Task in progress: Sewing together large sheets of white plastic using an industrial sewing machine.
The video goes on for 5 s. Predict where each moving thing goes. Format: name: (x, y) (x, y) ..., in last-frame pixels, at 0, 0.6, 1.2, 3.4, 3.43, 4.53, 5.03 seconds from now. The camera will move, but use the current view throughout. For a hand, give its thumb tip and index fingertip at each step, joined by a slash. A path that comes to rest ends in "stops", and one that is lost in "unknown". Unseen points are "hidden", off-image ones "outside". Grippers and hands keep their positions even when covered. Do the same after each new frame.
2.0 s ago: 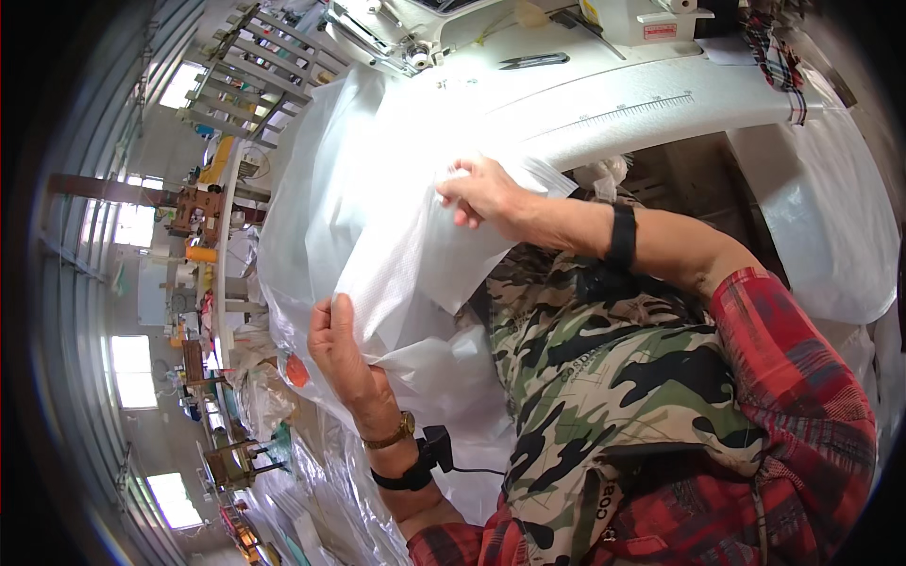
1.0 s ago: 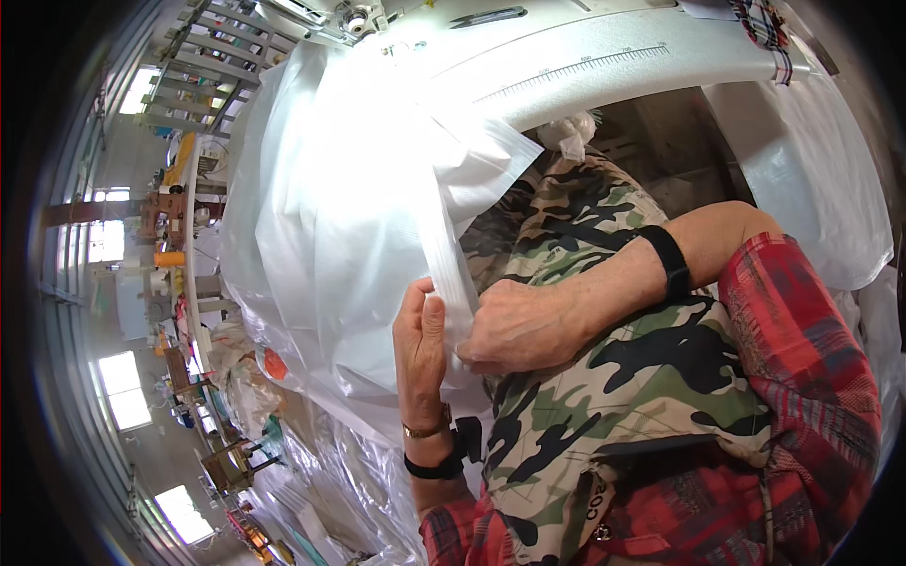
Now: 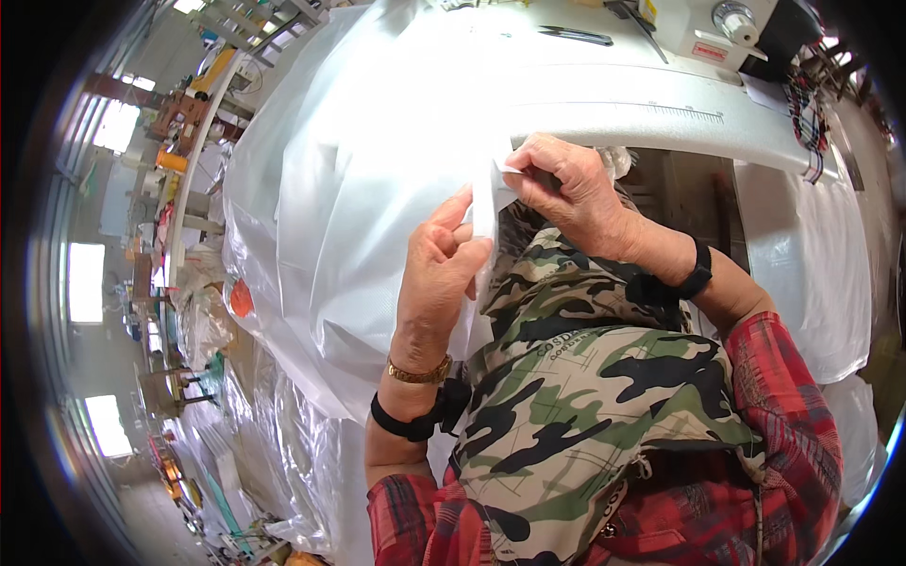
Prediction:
large white plastic sheet: (361, 198) (346, 237) (346, 186) (352, 200) (349, 198) (330, 156) (335, 145)
left hand: (482, 239)/(473, 190) (458, 179)/(470, 193) (457, 215)/(448, 221) (488, 213)/(485, 214) (488, 214)/(484, 216) (472, 77)/(469, 81) (469, 96)/(468, 95)
right hand: (513, 183)/(519, 174) (493, 197)/(483, 185) (415, 296)/(403, 283) (469, 84)/(474, 58) (470, 89)/(478, 63) (479, 76)/(484, 67) (488, 67)/(478, 67)

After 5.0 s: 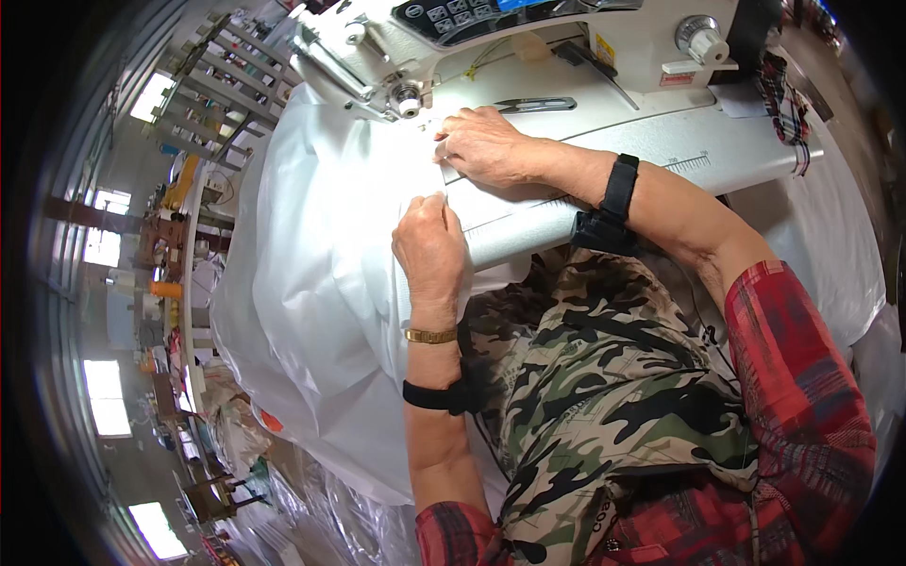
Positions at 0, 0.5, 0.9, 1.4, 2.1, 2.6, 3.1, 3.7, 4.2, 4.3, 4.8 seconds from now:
large white plastic sheet: (326, 290) (321, 285) (317, 288) (353, 289) (348, 325) (341, 330) (317, 354) (305, 380) (316, 369) (330, 375) (378, 356)
left hand: (443, 205)/(442, 202) (429, 176)/(427, 173) (428, 169)/(427, 169) (251, 254)/(238, 241) (259, 396)/(242, 389) (403, 391)/(391, 372) (467, 418)/(452, 404) (230, 533)/(206, 540) (225, 478)/(212, 480) (291, 468)/(281, 468) (469, 384)/(450, 382)
right hand: (452, 161)/(442, 161) (445, 169)/(439, 163) (445, 169)/(439, 161) (457, 163)/(448, 148) (455, 142)/(452, 144) (481, 330)/(491, 307) (332, 379)/(322, 357) (429, 329)/(441, 315) (506, 434)/(527, 417) (504, 430)/(519, 417) (511, 362)/(532, 364)

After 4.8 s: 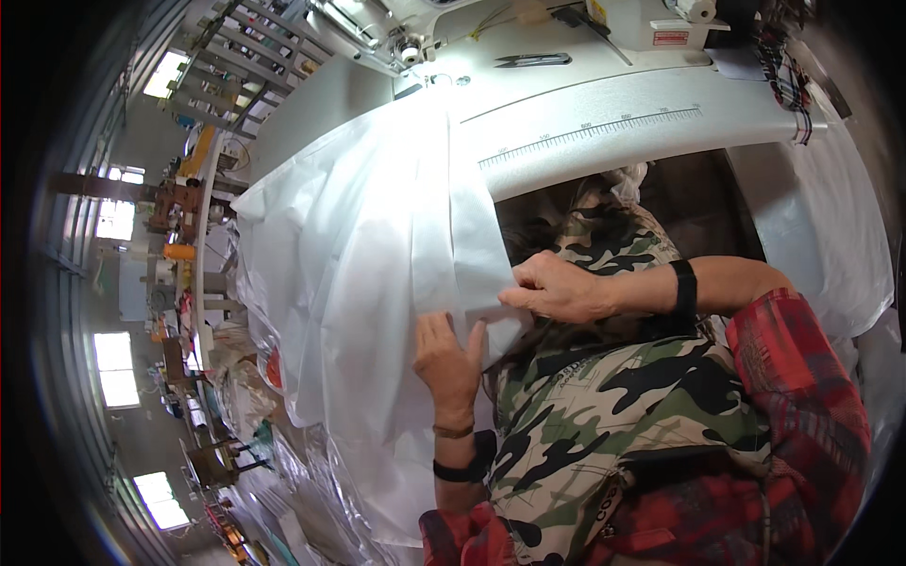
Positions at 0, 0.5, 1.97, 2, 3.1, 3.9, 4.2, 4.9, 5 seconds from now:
large white plastic sheet: (375, 290) (384, 291) (375, 289) (375, 289) (386, 282) (374, 279) (372, 270) (379, 246) (384, 237)
left hand: (464, 326)/(446, 322) (372, 381)/(361, 364) (312, 276)/(319, 283) (313, 278)/(320, 284) (449, 305)/(452, 311) (493, 301)/(496, 307) (484, 296)/(473, 317) (378, 157)/(372, 160) (398, 137)/(390, 140)
right hand: (504, 299)/(527, 306) (547, 234)/(574, 225) (413, 149)/(417, 157) (414, 161)/(419, 170) (494, 357)/(496, 337) (511, 331)/(517, 314) (510, 311)/(503, 297) (481, 230)/(485, 221) (482, 231)/(486, 223)

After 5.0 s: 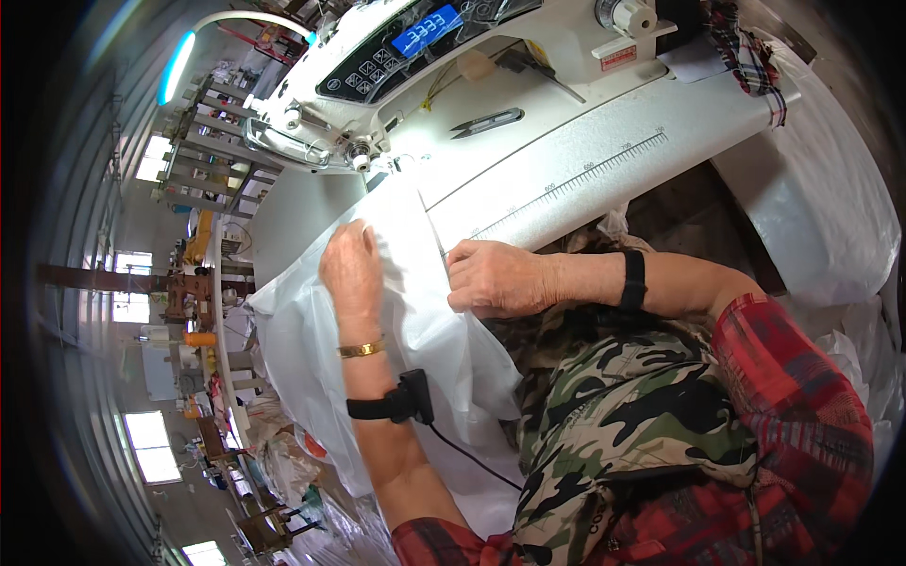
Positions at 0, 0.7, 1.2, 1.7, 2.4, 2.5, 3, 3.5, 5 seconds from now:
large white plastic sheet: (382, 333) (353, 345) (353, 344) (352, 350) (358, 349) (357, 346) (356, 351) (362, 345) (394, 378)
left hand: (373, 232)/(367, 234) (418, 208)/(403, 214) (402, 217)/(409, 204) (404, 219)/(408, 205) (415, 224)/(407, 205) (414, 221)/(407, 204) (411, 214)/(403, 201) (415, 210)/(401, 199) (497, 385)/(486, 383)
right hand: (469, 311)/(471, 303) (454, 321)/(456, 315) (419, 203)/(415, 186) (408, 192)/(409, 186) (409, 191)/(407, 185) (409, 186)/(408, 181) (416, 201)/(410, 193) (418, 195)/(417, 183) (530, 347)/(531, 344)

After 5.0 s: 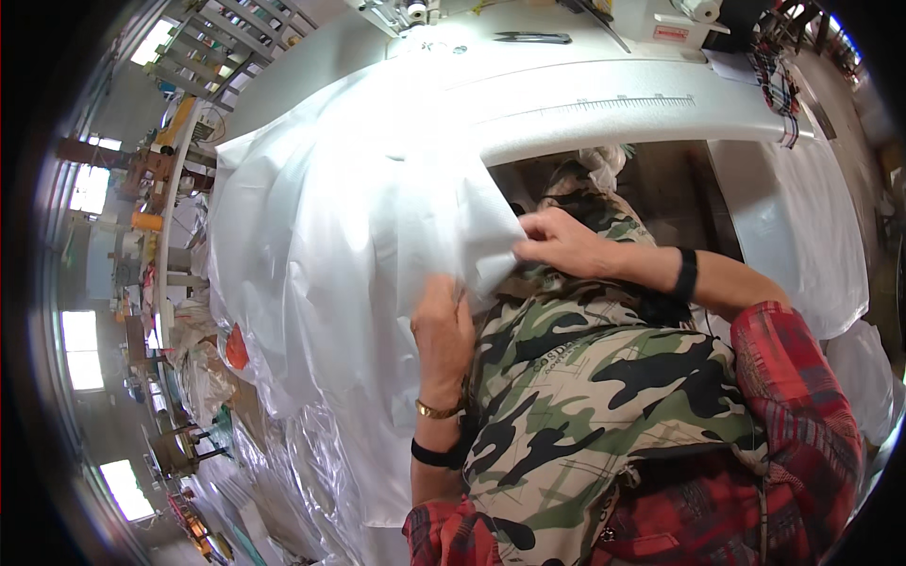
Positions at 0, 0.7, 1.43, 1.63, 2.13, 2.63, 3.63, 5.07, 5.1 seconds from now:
large white plastic sheet: (354, 255) (356, 253) (357, 236) (351, 228) (352, 227) (327, 206) (327, 252) (339, 235) (339, 228)
left hand: (463, 294)/(452, 288) (459, 260)/(452, 260) (441, 264)/(441, 270) (445, 266)/(441, 271) (477, 262)/(477, 265) (414, 248)/(410, 249) (439, 280)/(420, 246) (462, 264)/(460, 243) (463, 261)/(461, 244)
right hand: (516, 255)/(513, 256) (481, 300)/(490, 288) (527, 231)/(539, 214) (549, 231)/(556, 221) (499, 314)/(503, 297) (382, 290)/(374, 282) (444, 227)/(437, 208) (442, 97)/(446, 80) (443, 97)/(446, 79)

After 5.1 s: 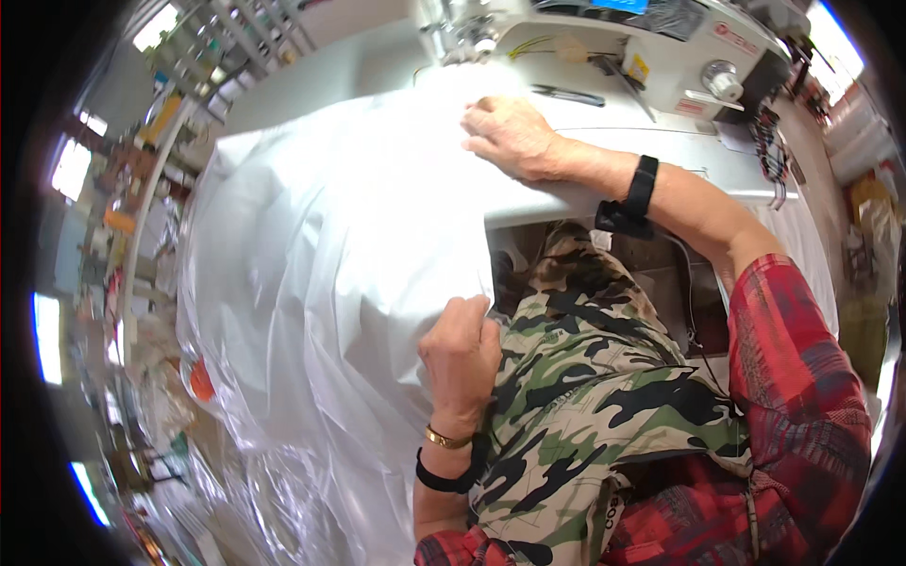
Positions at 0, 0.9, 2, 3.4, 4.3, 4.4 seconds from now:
large white plastic sheet: (347, 276) (327, 211) (308, 266) (379, 301) (399, 296) (398, 293)
left hand: (484, 323)/(485, 306) (461, 147)/(455, 150) (145, 360)/(121, 358) (314, 468)/(299, 439) (457, 388)/(458, 377) (432, 384)/(436, 372)
right hand: (467, 145)/(470, 126) (463, 142)/(464, 130) (464, 267)/(449, 253) (499, 446)/(471, 461) (500, 393)/(508, 377) (504, 297)/(508, 300)

